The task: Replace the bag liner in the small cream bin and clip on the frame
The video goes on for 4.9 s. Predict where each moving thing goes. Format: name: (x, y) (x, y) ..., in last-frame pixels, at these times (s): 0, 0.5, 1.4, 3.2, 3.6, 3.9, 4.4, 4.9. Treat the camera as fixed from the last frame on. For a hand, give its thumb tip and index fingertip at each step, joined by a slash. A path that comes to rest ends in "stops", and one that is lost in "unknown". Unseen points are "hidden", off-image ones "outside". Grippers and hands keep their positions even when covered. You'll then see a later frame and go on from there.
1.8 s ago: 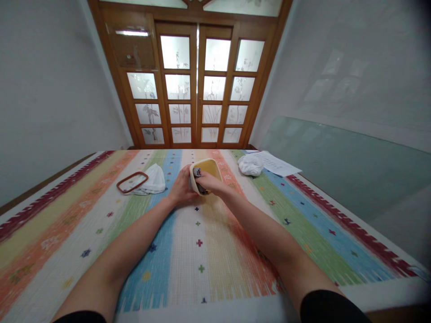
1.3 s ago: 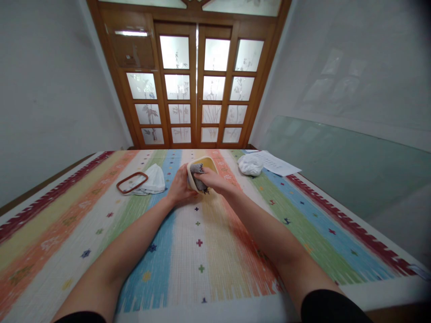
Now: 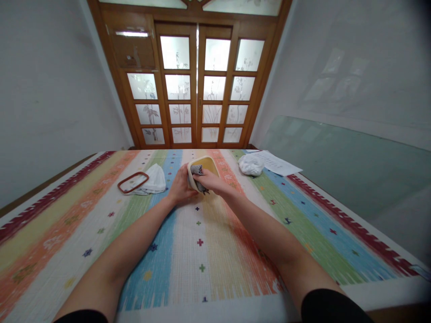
small cream bin: (204, 173) (204, 173) (204, 173) (208, 174) (202, 171) (210, 181) (206, 174) (203, 172)
gray cleaning cloth: (198, 176) (198, 176) (197, 176) hidden (199, 175) (203, 186) (200, 177) (199, 175)

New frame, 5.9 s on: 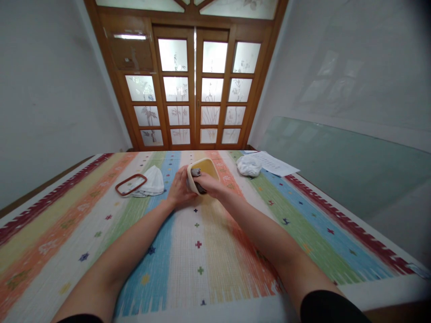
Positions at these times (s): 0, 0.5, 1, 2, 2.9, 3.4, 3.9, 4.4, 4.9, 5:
gray cleaning cloth: (197, 179) (195, 176) (197, 180) (201, 187) (203, 184) (199, 186) (199, 184) (200, 183) (199, 190) (199, 187)
right hand: (188, 180)/(187, 179) (190, 176)/(186, 174) (191, 182)/(187, 181) (203, 196)/(201, 193) (208, 188)/(206, 189) (203, 192)/(202, 193) (203, 189)/(204, 192) (204, 189)/(204, 190) (201, 197)/(199, 195) (202, 193)/(201, 193)

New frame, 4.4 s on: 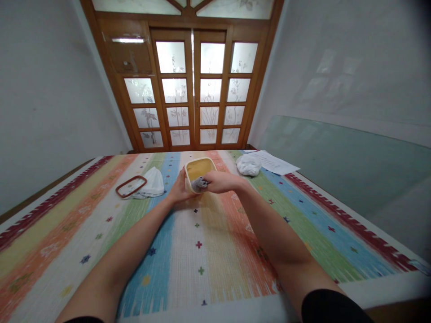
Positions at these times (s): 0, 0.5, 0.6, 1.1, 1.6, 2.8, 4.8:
gray cleaning cloth: (199, 184) (199, 190) (198, 187) (199, 189) (197, 182) (190, 184) (196, 191)
left hand: (199, 194)/(189, 167) (201, 198)/(194, 170) (200, 196)/(191, 168) (201, 198)/(193, 169) (197, 191)/(187, 166) (194, 191)/(179, 165) (200, 196)/(190, 168)
right hand: (203, 189)/(204, 191) (200, 197)/(199, 195) (202, 194)/(201, 194) (201, 195)/(201, 194) (199, 192)/(201, 191) (197, 188)/(193, 190) (206, 193)/(201, 196)

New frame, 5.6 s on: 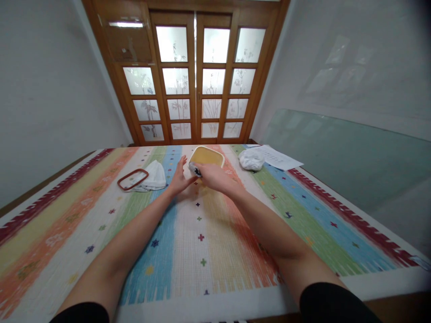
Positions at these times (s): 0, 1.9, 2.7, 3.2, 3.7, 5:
small cream bin: (206, 165) (209, 178) (208, 177) (197, 166) (211, 165) (207, 176)
gray cleaning cloth: (195, 170) (199, 184) (198, 182) (197, 180) (201, 162) (196, 182)
left hand: (198, 178)/(187, 157) (204, 195)/(199, 165) (203, 195)/(198, 164) (199, 185)/(186, 156) (205, 187)/(194, 163) (202, 189)/(195, 163)
right hand: (201, 177)/(194, 172) (199, 191)/(194, 187) (199, 191)/(196, 188) (204, 183)/(199, 184) (197, 166)/(199, 167) (194, 188)/(193, 185)

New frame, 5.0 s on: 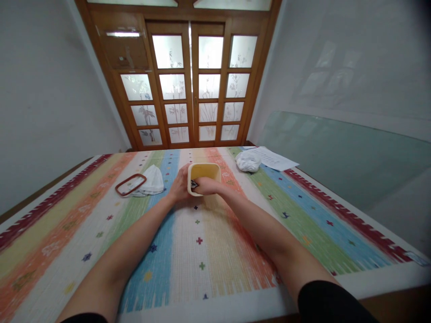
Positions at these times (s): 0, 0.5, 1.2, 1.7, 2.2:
small cream bin: (204, 179) (198, 174) (205, 178) (193, 173) (208, 181)
gray cleaning cloth: (194, 185) (197, 185) (196, 183) (198, 156) (198, 183)
left hand: (200, 192)/(192, 167) (198, 190)/(186, 164) (200, 192)/(194, 166) (199, 186)/(185, 162) (201, 192)/(198, 168)
right hand: (192, 191)/(191, 189) (204, 188)/(202, 190) (195, 187)/(195, 186) (200, 166)/(194, 160) (195, 185)/(191, 180)

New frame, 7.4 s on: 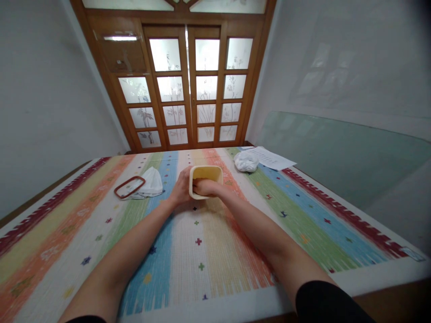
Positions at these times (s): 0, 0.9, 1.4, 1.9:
small cream bin: (205, 181) (210, 186) (199, 176) (197, 169)
gray cleaning cloth: hidden hidden (195, 189) (189, 177)
left hand: (200, 194)/(194, 170) (203, 197)/(203, 174) (197, 189)/(187, 165) (194, 184)/(182, 162)

